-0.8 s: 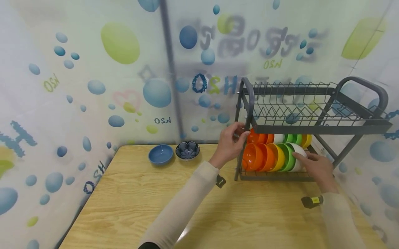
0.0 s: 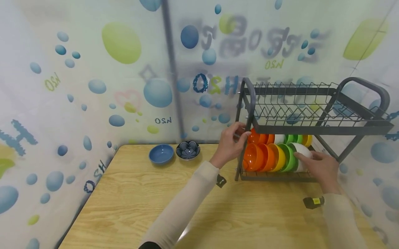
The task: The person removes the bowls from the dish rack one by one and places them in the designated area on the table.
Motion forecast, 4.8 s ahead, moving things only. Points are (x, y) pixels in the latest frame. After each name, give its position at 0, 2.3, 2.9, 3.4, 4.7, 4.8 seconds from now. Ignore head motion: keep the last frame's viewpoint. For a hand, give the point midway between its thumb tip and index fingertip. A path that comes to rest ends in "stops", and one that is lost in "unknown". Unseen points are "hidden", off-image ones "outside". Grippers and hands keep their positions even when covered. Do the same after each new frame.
white bowl: (302, 156) (272, 160) (258, 165) (241, 172) (222, 155) (220, 153)
left hand: (246, 130) (246, 131) (245, 159) (238, 195) (217, 173) (215, 169)
right hand: (300, 154) (284, 148) (268, 150) (250, 157) (246, 145) (246, 143)

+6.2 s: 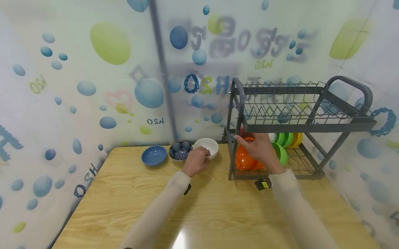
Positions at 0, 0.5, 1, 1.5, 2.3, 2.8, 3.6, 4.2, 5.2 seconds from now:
green bowl: (281, 155) (281, 155) (281, 155) (281, 155) (281, 155) (280, 155) (279, 156) (279, 156) (289, 146)
left hand: (205, 158) (206, 159) (208, 158) (215, 152) (234, 141) (239, 130) stops
right hand: (234, 135) (234, 135) (234, 136) (234, 136) (237, 135) (255, 136) (280, 149) (280, 152) (292, 144)

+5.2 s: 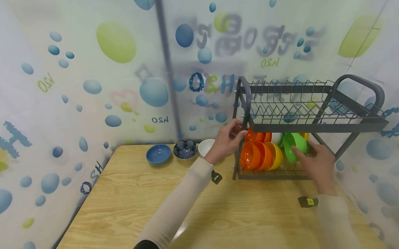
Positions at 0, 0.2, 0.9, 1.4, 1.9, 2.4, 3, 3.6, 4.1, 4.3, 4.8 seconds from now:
green bowl: (295, 147) (299, 146) (282, 147) (266, 154) (257, 159) (248, 162) (236, 167) (228, 166) (211, 154) (200, 151) (176, 151)
left hand: (243, 130) (243, 129) (243, 130) (243, 130) (240, 131) (236, 154) (236, 185) (226, 185) (210, 171) (201, 166) (178, 165)
right hand: (298, 144) (302, 141) (293, 144) (279, 151) (268, 157) (258, 158) (243, 160) (236, 160) (238, 155) (242, 152) (243, 140)

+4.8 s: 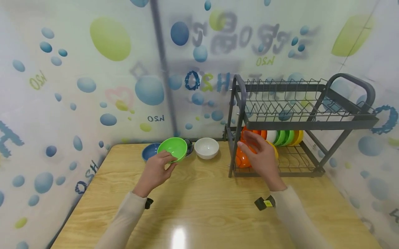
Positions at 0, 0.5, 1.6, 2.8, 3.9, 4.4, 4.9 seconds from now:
green bowl: (172, 150) (157, 161) (150, 172) stops
left hand: (174, 163) (159, 173) (153, 184) (158, 174) (197, 148) (220, 142) (236, 134)

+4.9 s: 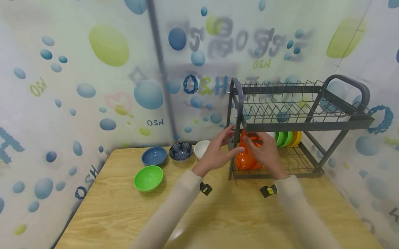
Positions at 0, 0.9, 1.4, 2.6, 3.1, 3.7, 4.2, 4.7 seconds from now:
yellow bowl: (272, 154) (272, 154) (269, 155) (275, 149) (281, 146) (267, 148) (254, 155) (244, 162)
left hand: (235, 136) (237, 128) (237, 128) (237, 128) (237, 127) (237, 128) (234, 129) (227, 151)
right hand: (241, 135) (269, 144) (269, 152) (276, 146) (287, 142) (278, 147) (262, 152) (253, 155)

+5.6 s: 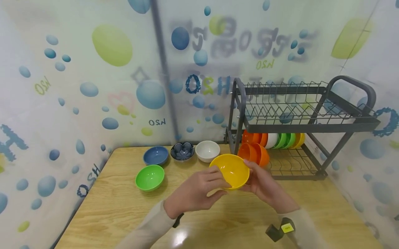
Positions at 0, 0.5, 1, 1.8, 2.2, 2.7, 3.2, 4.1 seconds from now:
yellow bowl: (229, 172) (227, 170) (220, 163) (197, 157) (188, 163) (182, 171) stops
left hand: (226, 192) (222, 188) (216, 181) (196, 171) (187, 176) (181, 186) (180, 188) (188, 175)
right hand: (237, 162) (234, 161) (237, 157) (238, 136) (235, 132) stops

